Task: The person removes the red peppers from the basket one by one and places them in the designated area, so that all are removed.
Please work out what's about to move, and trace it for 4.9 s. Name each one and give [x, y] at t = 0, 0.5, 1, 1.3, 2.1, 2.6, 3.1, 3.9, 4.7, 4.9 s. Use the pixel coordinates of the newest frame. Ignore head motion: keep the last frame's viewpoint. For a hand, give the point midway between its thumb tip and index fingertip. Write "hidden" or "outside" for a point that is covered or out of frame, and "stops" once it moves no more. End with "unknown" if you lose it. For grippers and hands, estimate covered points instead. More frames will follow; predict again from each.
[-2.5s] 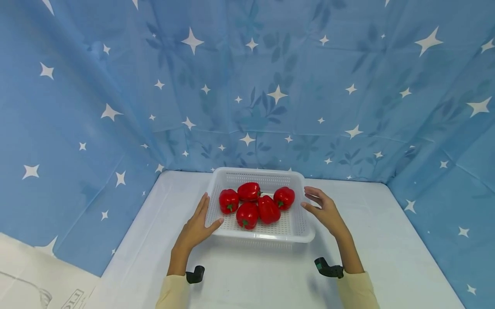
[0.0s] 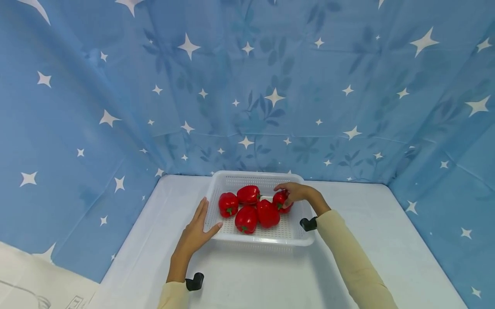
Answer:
red bell pepper: [282, 202] [278, 202] [277, 202] [277, 202] [276, 201] [275, 196] [275, 193] [278, 182] [319, 171] [322, 179]
right hand: [283, 200] [282, 203] [281, 203] [280, 204] [281, 202] [280, 196] [279, 193] [283, 183] [327, 170] [330, 178]

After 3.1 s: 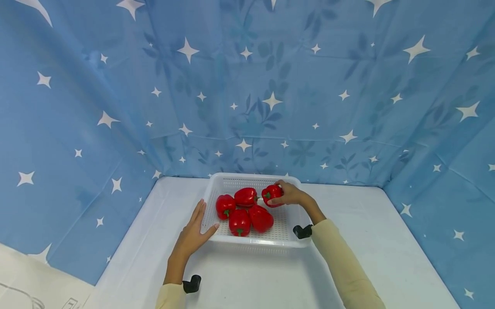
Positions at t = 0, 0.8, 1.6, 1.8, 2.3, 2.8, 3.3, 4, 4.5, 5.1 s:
red bell pepper: [272, 195] [275, 184] [315, 173] [318, 181] [321, 196] [323, 202] stops
right hand: [276, 196] [280, 185] [323, 173] [326, 181] [332, 195] [334, 201] [335, 202] unknown

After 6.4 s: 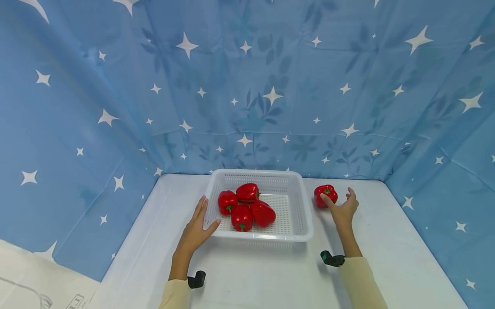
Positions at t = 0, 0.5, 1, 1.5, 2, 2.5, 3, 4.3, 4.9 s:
right hand: [342, 192] [343, 180] [326, 176] [303, 176] [287, 189] [274, 197] [270, 203] [265, 209] [263, 211]

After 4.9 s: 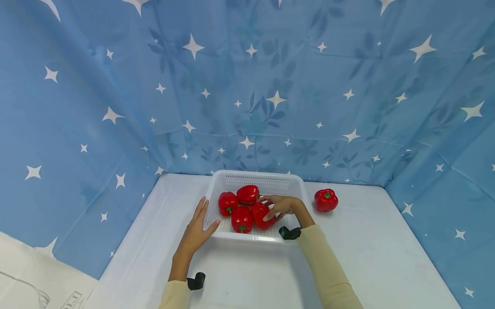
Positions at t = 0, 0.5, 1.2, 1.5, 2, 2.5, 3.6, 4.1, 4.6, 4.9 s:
red bell pepper: [264, 215] [263, 216] [263, 215] [264, 215] [265, 213] [267, 212] [270, 208] [271, 205] [273, 198] [274, 196]
right hand: [264, 213] [265, 214] [265, 214] [266, 214] [268, 211] [269, 210] [270, 206] [274, 202] [275, 195] [278, 192]

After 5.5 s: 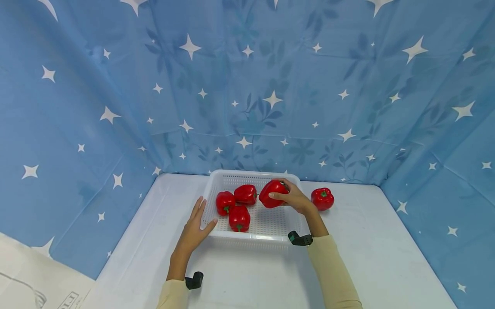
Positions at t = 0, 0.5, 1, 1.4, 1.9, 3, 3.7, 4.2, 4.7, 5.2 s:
red bell pepper: [274, 193] [276, 195] [277, 194] [278, 193] [279, 191] [291, 184] [317, 177] [341, 177] [352, 192] [351, 200]
right hand: [276, 189] [276, 191] [278, 191] [279, 191] [281, 190] [296, 184] [322, 176] [347, 176] [358, 189] [358, 198]

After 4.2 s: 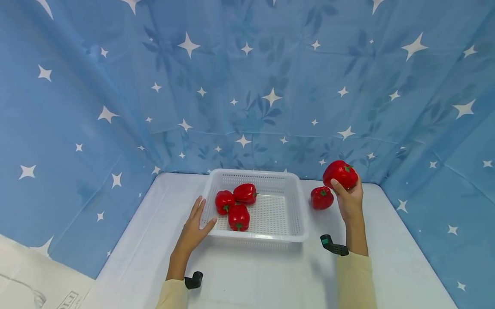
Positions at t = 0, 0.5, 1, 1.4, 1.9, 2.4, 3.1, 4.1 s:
red bell pepper: [340, 176] [352, 190] [351, 199] [348, 204] stops
right hand: [347, 175] [358, 187] [358, 197] [354, 203] [352, 205] stops

